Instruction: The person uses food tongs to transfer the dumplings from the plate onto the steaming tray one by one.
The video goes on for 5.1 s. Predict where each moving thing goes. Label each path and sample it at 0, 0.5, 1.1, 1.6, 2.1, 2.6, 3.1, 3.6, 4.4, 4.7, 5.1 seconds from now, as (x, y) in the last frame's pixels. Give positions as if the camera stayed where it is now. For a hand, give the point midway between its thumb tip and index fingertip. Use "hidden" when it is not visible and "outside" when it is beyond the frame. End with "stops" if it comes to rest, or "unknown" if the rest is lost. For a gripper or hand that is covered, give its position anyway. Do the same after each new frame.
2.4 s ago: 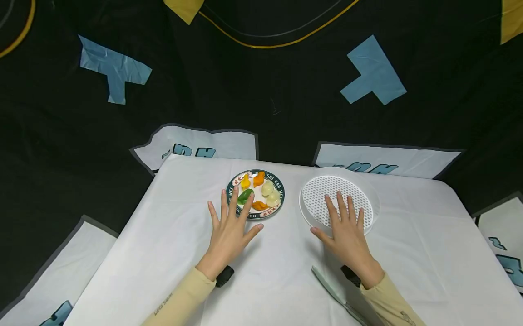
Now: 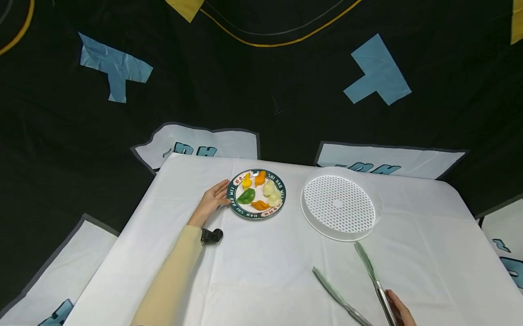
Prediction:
green-tipped metal tongs: (362, 295) (362, 295) (348, 286) (311, 245) (289, 229) (284, 222) (283, 219) (283, 215) (322, 194) (343, 190) (352, 190)
orange crescent dumpling: (260, 206) (260, 206) (260, 206) (260, 206) (260, 206) (260, 206) (260, 206) (263, 204) (299, 182) (321, 178) (328, 186)

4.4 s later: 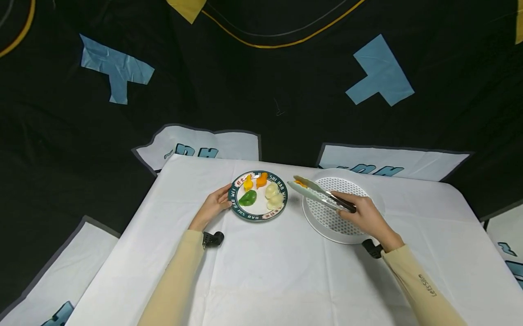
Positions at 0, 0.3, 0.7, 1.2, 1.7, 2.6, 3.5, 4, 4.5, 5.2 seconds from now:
green-tipped metal tongs: (324, 197) (345, 193) (355, 193) (353, 193) (316, 202) (275, 205) (272, 205) (282, 201) (326, 195) (366, 198)
orange crescent dumpling: (301, 184) (323, 179) (330, 187) (323, 194) stops
green dumpling: (248, 197) (248, 197) (248, 197) (248, 197) (248, 197) (248, 197) (247, 199) (255, 191) (301, 180) (343, 196)
right hand: (328, 202) (349, 199) (358, 199) (355, 197) (322, 208) (277, 206) (275, 206) (286, 203) (330, 200) (367, 205)

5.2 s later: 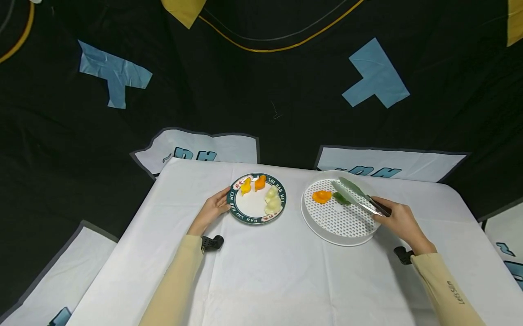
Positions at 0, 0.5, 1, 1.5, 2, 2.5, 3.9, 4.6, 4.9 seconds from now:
green-tipped metal tongs: (364, 199) (344, 198) (304, 198) (295, 209) (296, 213) (298, 211) (349, 208) (329, 206) (311, 205)
pale white dumpling: (273, 206) (273, 206) (273, 206) (273, 206) (273, 206) (272, 206) (319, 200) stops
right hand: (366, 206) (347, 203) (309, 203) (299, 211) (300, 216) (301, 215) (353, 215) (333, 210) (317, 209)

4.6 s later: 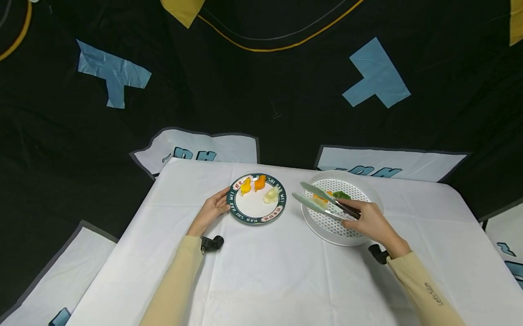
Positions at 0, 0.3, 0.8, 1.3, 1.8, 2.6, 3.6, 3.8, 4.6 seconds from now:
green-tipped metal tongs: (329, 206) (311, 205) (298, 204) (294, 204) (292, 202) (296, 200) (348, 195) (360, 197) (382, 205)
pale white dumpling: (271, 196) (271, 196) (271, 196) (271, 196) (271, 196) (271, 191) (321, 179) (333, 180) (356, 192)
right hand: (333, 211) (317, 209) (302, 206) (297, 205) (296, 204) (300, 204) (352, 202) (364, 203) (384, 212)

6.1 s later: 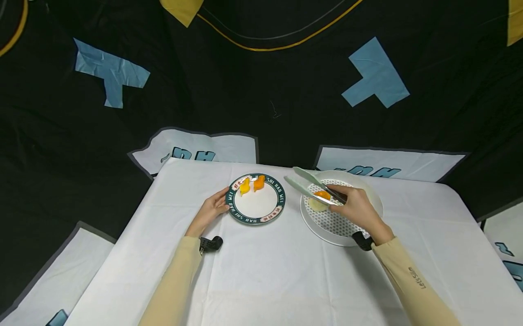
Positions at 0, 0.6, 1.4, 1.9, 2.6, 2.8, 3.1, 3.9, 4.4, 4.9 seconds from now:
green-tipped metal tongs: (320, 191) (288, 192) (281, 192) (282, 192) (306, 190) (321, 192) (338, 197) (361, 212) (363, 215) (358, 210)
orange duck-shaped dumpling: (259, 183) (259, 183) (259, 183) (259, 184) (280, 178) (292, 177) (313, 181) (334, 195) (337, 199) (334, 201)
right hand: (323, 196) (291, 195) (283, 192) (286, 193) (312, 194) (325, 195) (345, 202) (365, 217) (367, 218) (361, 214)

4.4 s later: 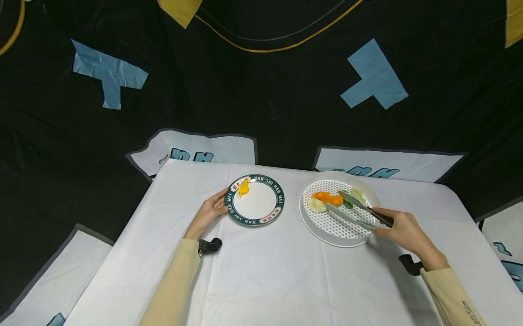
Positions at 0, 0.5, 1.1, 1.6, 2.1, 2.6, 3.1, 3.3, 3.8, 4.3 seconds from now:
green-tipped metal tongs: (362, 216) (357, 211) (322, 198) (293, 197) (273, 196) (265, 195) (266, 194) (268, 193) (290, 193) (335, 204)
yellow duck-shaped dumpling: (244, 187) (244, 187) (244, 187) (244, 187) (244, 187) (244, 187) (243, 187) (244, 185) (263, 182) (307, 187)
right hand: (366, 219) (360, 215) (326, 203) (297, 200) (277, 199) (268, 197) (268, 196) (272, 195) (295, 196) (339, 208)

